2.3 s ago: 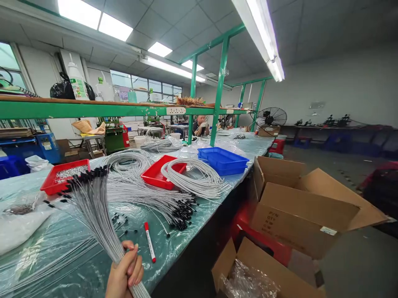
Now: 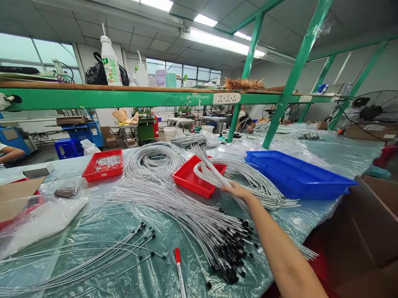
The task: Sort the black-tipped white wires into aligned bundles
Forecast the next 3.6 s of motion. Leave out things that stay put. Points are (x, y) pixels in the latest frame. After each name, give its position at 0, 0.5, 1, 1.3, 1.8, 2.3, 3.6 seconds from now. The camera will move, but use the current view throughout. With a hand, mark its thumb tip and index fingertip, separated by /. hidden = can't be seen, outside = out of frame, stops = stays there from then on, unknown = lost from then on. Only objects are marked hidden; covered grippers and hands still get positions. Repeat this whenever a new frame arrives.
straight bundle of black-tipped white wires: (239, 195) (242, 199) (233, 200) stops
large fanned bunch of black-tipped white wires: (187, 214) (187, 214) (187, 214) (187, 214) (187, 214) (187, 214) (186, 228)
few loose black-tipped white wires: (84, 263) (84, 263) (84, 263) (84, 263) (58, 282) (62, 293) (62, 286)
right hand: (222, 188)/(223, 191) (222, 200)/(225, 200) (221, 199)/(222, 190) (211, 220)/(209, 206) (190, 224)/(192, 197) (189, 218)/(193, 197) outside/(230, 284)

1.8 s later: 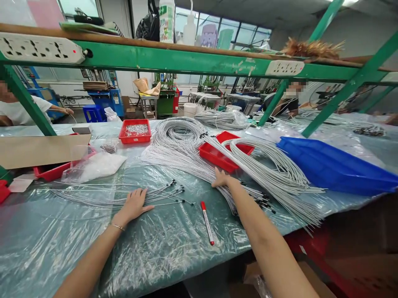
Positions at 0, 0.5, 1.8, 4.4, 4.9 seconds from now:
large fanned bunch of black-tipped white wires: (205, 172) (205, 172) (211, 187) hidden hidden
left hand: (153, 205)/(148, 189) (148, 205)/(149, 200) (210, 187)/(221, 186) unknown
right hand: (211, 186)/(215, 167) (213, 181)/(218, 166) (246, 232)/(249, 223) (219, 177)/(221, 172) (205, 202)/(209, 194)

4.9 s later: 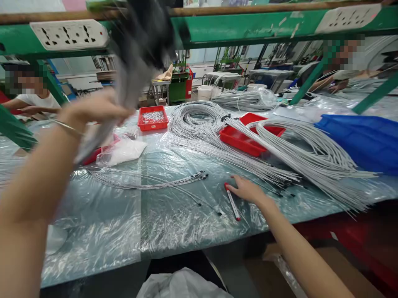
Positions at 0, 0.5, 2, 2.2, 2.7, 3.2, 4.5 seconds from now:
red-capped white marker: (232, 202) (247, 201) (250, 200) stops
slim bundle of black-tipped white wires: hidden hidden hidden (173, 210) (185, 226) (181, 229) (184, 236)
right hand: (227, 183)/(231, 176) (243, 193)/(239, 184) (252, 238)/(248, 230) (209, 206)/(197, 200) (223, 210)/(213, 218) (215, 214)/(205, 207) (224, 216)/(215, 219)

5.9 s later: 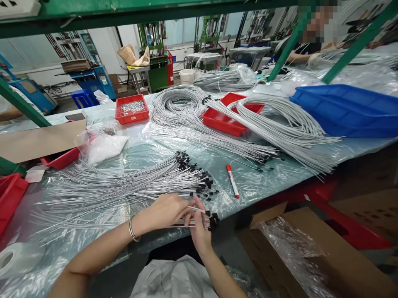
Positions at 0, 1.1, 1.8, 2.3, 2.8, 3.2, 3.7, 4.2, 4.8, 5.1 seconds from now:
slim bundle of black-tipped white wires: (165, 223) (167, 233) (169, 235) (169, 228) (166, 237) (169, 237) (167, 229) (163, 228) stops
left hand: (190, 209)/(182, 215) (192, 220)/(187, 223) (189, 177)/(185, 179) (200, 205)/(198, 208) (194, 227)/(186, 227) (199, 186)/(195, 185) (194, 180)/(191, 184) (190, 168)/(188, 167) (178, 173)/(174, 174) (175, 163)/(175, 167)
right hand: (199, 210)/(191, 203) (199, 219)/(193, 208) (216, 216)/(210, 219) (214, 205)/(206, 198) unknown

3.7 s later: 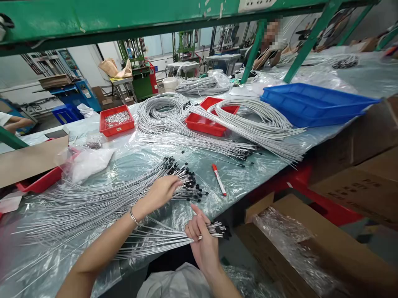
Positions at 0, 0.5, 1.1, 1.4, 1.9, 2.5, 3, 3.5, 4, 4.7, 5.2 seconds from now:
left hand: (181, 185)/(180, 190) (177, 174)/(176, 173) (167, 180)/(164, 182) (162, 171)/(163, 175) (185, 205)/(181, 203) (186, 194)/(184, 201) (182, 186)/(181, 188) (175, 188)/(174, 192) (188, 206)/(183, 206) (193, 213)/(192, 214) (183, 183)/(180, 186)
right hand: (200, 214)/(193, 207) (205, 214)/(197, 222) (200, 216)/(194, 225) (199, 215)/(192, 217) (206, 219)/(194, 222) (201, 216)/(195, 210) (210, 221)/(202, 232) (202, 218)/(196, 226) (208, 223)/(198, 233) (208, 221)/(197, 216) (202, 223)/(197, 224)

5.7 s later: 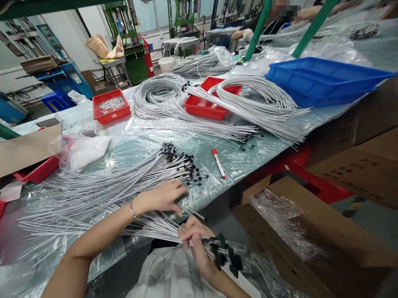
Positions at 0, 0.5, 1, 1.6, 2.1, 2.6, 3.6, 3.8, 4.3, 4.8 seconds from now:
slim bundle of black-tipped white wires: (159, 229) (158, 224) (159, 220) (160, 219) (161, 220) (162, 221) (163, 220) (163, 222) (160, 217) (159, 222)
left hand: (188, 211)/(188, 199) (190, 196)/(185, 201) (182, 179)/(178, 180) (190, 192)/(188, 199) (183, 188)/(179, 186) (182, 189)/(178, 189) (184, 181)/(180, 179) (182, 178)/(179, 180) (182, 187)/(175, 185) (188, 193)/(187, 196)
right hand: (193, 233)/(181, 242) (201, 211)/(193, 210) (210, 207)/(203, 221) (204, 201)/(199, 193) (217, 213)/(207, 222) (204, 212)/(205, 222) (210, 214)/(202, 226) (205, 212)/(200, 221) (209, 210)/(201, 217) (204, 208)/(198, 202)

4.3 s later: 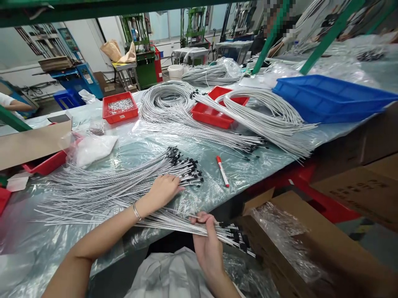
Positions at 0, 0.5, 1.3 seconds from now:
left hand: (185, 192)/(178, 189) (191, 198)/(190, 201) (184, 177)/(178, 178)
right hand: (212, 217)/(203, 224) (206, 214)/(201, 208) (211, 213)/(209, 230)

